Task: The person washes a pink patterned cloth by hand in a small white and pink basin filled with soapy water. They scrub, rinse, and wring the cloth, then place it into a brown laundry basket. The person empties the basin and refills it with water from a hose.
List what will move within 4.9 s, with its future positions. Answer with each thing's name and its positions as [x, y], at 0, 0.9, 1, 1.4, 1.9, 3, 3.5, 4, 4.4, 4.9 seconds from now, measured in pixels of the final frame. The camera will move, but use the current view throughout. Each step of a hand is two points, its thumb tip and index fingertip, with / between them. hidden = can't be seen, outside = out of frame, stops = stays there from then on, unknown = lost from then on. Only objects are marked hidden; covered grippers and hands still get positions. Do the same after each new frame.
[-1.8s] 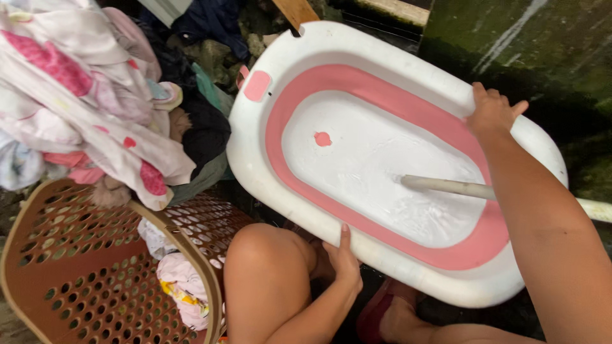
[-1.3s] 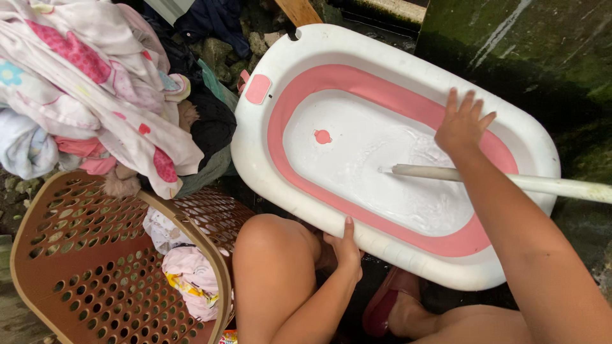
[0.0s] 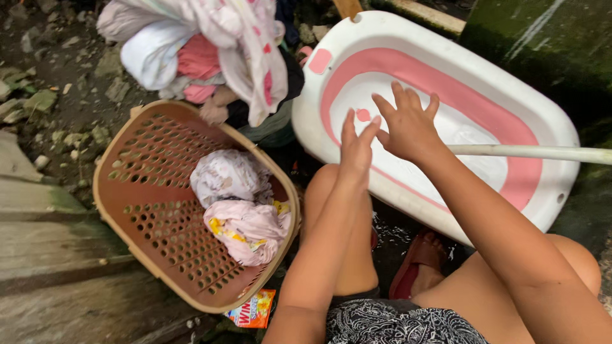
white patterned cloth: [228, 178] [228, 178] [228, 178] [228, 172] [178, 188] [490, 74] [399, 129] stops
pink cloth with yellow print: [247, 230] [247, 230] [247, 230] [247, 230] [247, 230] [247, 230] [247, 230] [247, 230] [247, 230] [256, 220]
left hand: [375, 121]/[354, 109] [257, 165]/[221, 160] [256, 164]/[224, 160] [242, 174]/[220, 171] [185, 179]/[155, 164] [563, 26]/outside [397, 75]/[396, 53] [329, 136]/[335, 116] [262, 186]/[255, 175] [280, 210]/[255, 221]
right hand: [378, 134]/[375, 97] [255, 191]/[237, 160] [256, 192]/[239, 161] [256, 192]/[242, 154] [230, 222]/[228, 145] [434, 80]/[528, 12] [416, 127]/[457, 82] [342, 137]/[350, 88] [262, 198]/[239, 170] [266, 212]/[245, 187]

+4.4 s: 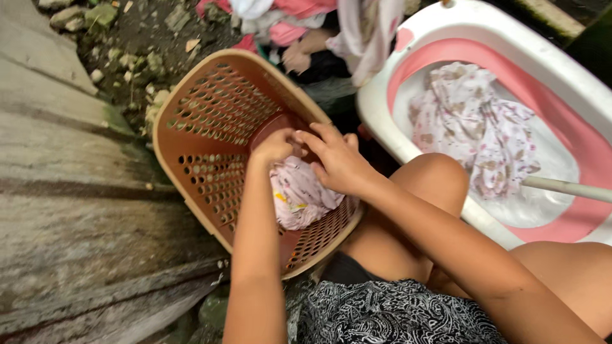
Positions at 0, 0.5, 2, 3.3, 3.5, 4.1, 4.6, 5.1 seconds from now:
pink cloth with yellow print: [301, 193] [288, 186] [255, 149] [562, 103] [529, 132] stops
left hand: [305, 153]/[299, 140] [313, 182]/[285, 187] [296, 234]/[262, 191] [509, 99]/[499, 63] [500, 91]/[500, 57] [341, 114]/[342, 90] [305, 143]/[305, 131] [307, 184]/[291, 162]
right hand: [316, 163]/[301, 129] [310, 179]/[296, 149] [268, 163]/[266, 112] [564, 91]/outside [518, 101]/[585, 32] [351, 134]/[354, 80] [315, 162]/[300, 140] [323, 159]/[305, 140]

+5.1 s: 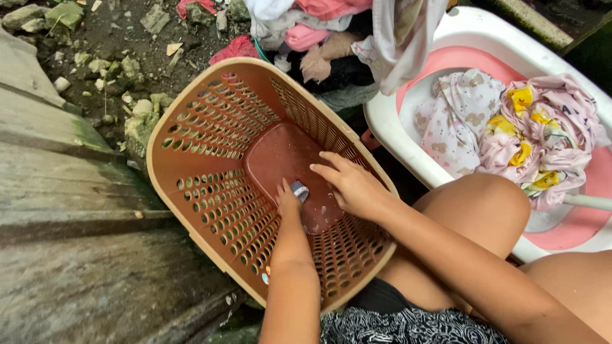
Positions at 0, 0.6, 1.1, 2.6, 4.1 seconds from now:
small striped cloth: [299, 192] [322, 208] [287, 155] [288, 258] [267, 145]
brown laundry basket: [271, 184] [271, 184] [281, 194] [258, 190] [276, 203]
left hand: [300, 201]/[282, 178] [330, 214]/[309, 207] [292, 150]/[265, 146] [272, 172]/[230, 130] [271, 132]/[243, 121]
right hand: [334, 186]/[314, 165] [340, 171]/[322, 149] [357, 157]/[346, 133] [370, 179]/[370, 162] [338, 151]/[326, 118]

